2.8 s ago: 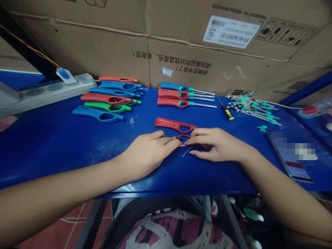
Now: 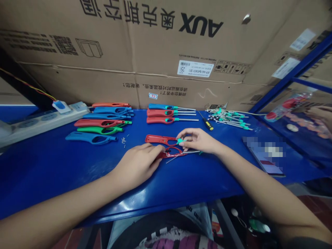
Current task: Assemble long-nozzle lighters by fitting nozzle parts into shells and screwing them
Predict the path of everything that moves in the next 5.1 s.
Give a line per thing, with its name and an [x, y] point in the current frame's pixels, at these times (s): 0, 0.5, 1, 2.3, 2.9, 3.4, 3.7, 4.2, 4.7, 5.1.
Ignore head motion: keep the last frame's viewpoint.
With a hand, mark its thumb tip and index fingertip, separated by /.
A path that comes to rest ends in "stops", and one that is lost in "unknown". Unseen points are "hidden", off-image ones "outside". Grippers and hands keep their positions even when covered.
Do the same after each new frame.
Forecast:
red lighter body with long nozzle: [170, 153] [169, 154] [167, 155] [164, 158] [164, 158] [168, 157] [170, 156] [174, 155] stops
green plastic trigger: [179, 142] [176, 149] [170, 151] [169, 154] [169, 154] [171, 155] stops
left hand: [160, 159]/[163, 154] [162, 158]/[166, 154] [162, 159]/[167, 154] [163, 162]/[167, 153] [164, 161]/[169, 152] [162, 162]/[172, 154] [159, 163]/[172, 154] [159, 161]/[171, 152] [159, 160]/[168, 148] [158, 161]/[171, 151]
right hand: [179, 145]/[178, 140] [179, 148]/[182, 146] [176, 152]/[176, 153] [178, 155]/[175, 157] [177, 155]/[174, 157] [177, 160]/[177, 160] [179, 151]/[176, 149] [214, 115]/[213, 110] [222, 119]/[221, 117] [224, 110]/[224, 109]

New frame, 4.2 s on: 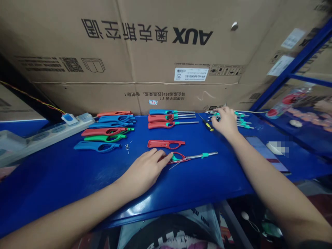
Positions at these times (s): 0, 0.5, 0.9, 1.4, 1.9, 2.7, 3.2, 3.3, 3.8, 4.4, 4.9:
red lighter body with long nozzle: [176, 158] [174, 160] [175, 160] [169, 161] [167, 160] [167, 157] stops
small clear gas cartridge: hidden hidden [226, 110] [164, 147] [162, 146] [161, 148] [162, 154] stops
left hand: [161, 165]/[173, 155] [162, 164]/[170, 152] [161, 165]/[173, 155] [165, 154]/[170, 145] [164, 150]/[165, 154] [160, 145]/[160, 157] [166, 155]/[167, 152] [166, 154]/[167, 153] [166, 156]/[166, 154] stops
right hand: [213, 117]/[212, 112] [222, 120]/[221, 117] [223, 111]/[222, 110] [166, 148]/[165, 147] [180, 167]/[177, 167] [172, 148]/[175, 147] [174, 155]/[172, 155] [173, 153]/[171, 154] stops

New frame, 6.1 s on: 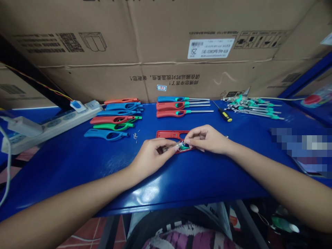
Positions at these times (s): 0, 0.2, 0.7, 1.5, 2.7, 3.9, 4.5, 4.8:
red lighter body with long nozzle: [181, 149] [181, 149] [181, 149] [181, 149] [174, 149] [175, 146] stops
green plastic trigger: [184, 147] [184, 147] [184, 147] [184, 147] [180, 146] stops
small clear gas cartridge: [176, 146] [176, 144] [174, 145] [175, 144] [167, 149] [169, 149] [166, 148] hidden
left hand: [178, 148]/[180, 147] [178, 146]/[182, 145] [179, 147]/[182, 146] [178, 147]/[180, 144] [169, 151]/[173, 150] [170, 151]/[171, 152] [169, 151]/[168, 145] [170, 151]/[173, 149]
right hand: [183, 142]/[186, 144] [183, 143]/[184, 144] [183, 144]/[184, 144] [182, 139]/[184, 141] [185, 147]/[176, 143] [183, 157]/[174, 150] [193, 148]/[191, 146] [192, 148]/[191, 147]

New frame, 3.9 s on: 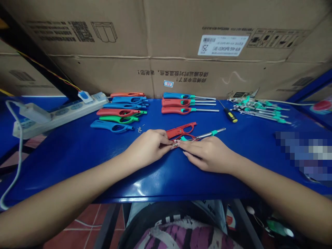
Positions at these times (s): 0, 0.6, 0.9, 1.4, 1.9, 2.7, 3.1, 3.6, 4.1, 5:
left hand: [174, 146]/[175, 148] [173, 147]/[172, 140] [174, 147]/[176, 145] [173, 147]/[177, 145] [174, 147]/[176, 146] [175, 147]/[180, 147] [176, 148]/[183, 147] [175, 147]/[183, 146] [176, 147]/[181, 145] [171, 136]/[178, 130]
right hand: [187, 154]/[177, 146] [197, 145]/[194, 143] [196, 145]/[195, 144] [197, 146]/[194, 146] [194, 149]/[194, 147] [192, 146]/[191, 146] [197, 143]/[192, 142] [197, 145]/[200, 143] [195, 144]/[198, 142] [196, 127]/[193, 123]

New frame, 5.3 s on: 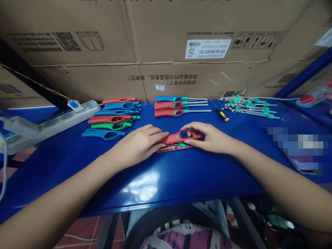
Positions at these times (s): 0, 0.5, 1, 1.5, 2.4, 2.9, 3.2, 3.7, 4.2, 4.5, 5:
red lighter body with long nozzle: [175, 147] [173, 148] [174, 147] [175, 142] [179, 139] [176, 145] [177, 146] [176, 139] [175, 139] [174, 140] [174, 142]
red lighter shell cover: [175, 138] [173, 145] [174, 144] [175, 140] [177, 137] [175, 143] [175, 144] [175, 138] [174, 137] [173, 139] [173, 140]
green plastic trigger: [182, 145] [182, 142] [182, 141] [183, 141] [187, 139] hidden hidden hidden hidden [174, 138] hidden
left hand: [163, 144]/[170, 135] [164, 150]/[169, 146] [166, 152]/[167, 146] [172, 148]/[168, 144] [167, 135]/[167, 137] [174, 152]/[170, 145] [173, 152]/[170, 147] [168, 146]/[168, 141] [166, 145]/[167, 138] [167, 144]/[169, 135] [168, 148]/[168, 143]
right hand: [186, 142]/[181, 132] [186, 149]/[180, 140] [184, 150]/[180, 141] [185, 142]/[187, 141] [187, 135]/[189, 137] [185, 148]/[180, 140] [184, 147]/[180, 143] [188, 144]/[184, 129] [191, 136]/[187, 134] [190, 137]/[193, 141] [189, 139]/[187, 137]

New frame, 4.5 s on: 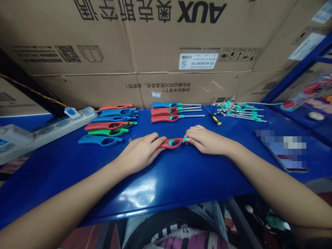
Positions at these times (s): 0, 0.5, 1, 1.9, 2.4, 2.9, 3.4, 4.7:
red lighter body with long nozzle: [170, 145] [170, 146] [172, 150] [176, 151] [172, 156] [171, 155] [186, 156] [187, 155]
red lighter shell cover: [169, 143] [169, 145] [171, 148] [174, 150] [172, 156] [171, 155] [184, 155] [185, 153]
green plastic trigger: [171, 142] hidden hidden [180, 150] [184, 152] [188, 153] [193, 154] [194, 152]
black and yellow screwdriver: [215, 119] [215, 119] [215, 119] [214, 118] [160, 140] [155, 138] [199, 112] [190, 123]
left hand: [164, 148]/[166, 140] [165, 152]/[165, 148] [166, 155]/[165, 151] [163, 156]/[166, 143] [170, 161]/[170, 156] [170, 161]/[170, 155] [175, 165]/[180, 152] [169, 152]/[170, 153]
right hand: [185, 141]/[189, 145] [184, 143]/[183, 141] [183, 148]/[184, 147] [212, 122]/[214, 112] [165, 141]/[159, 139] [158, 139]/[152, 135] [207, 95]/[200, 108] [194, 109]/[189, 120]

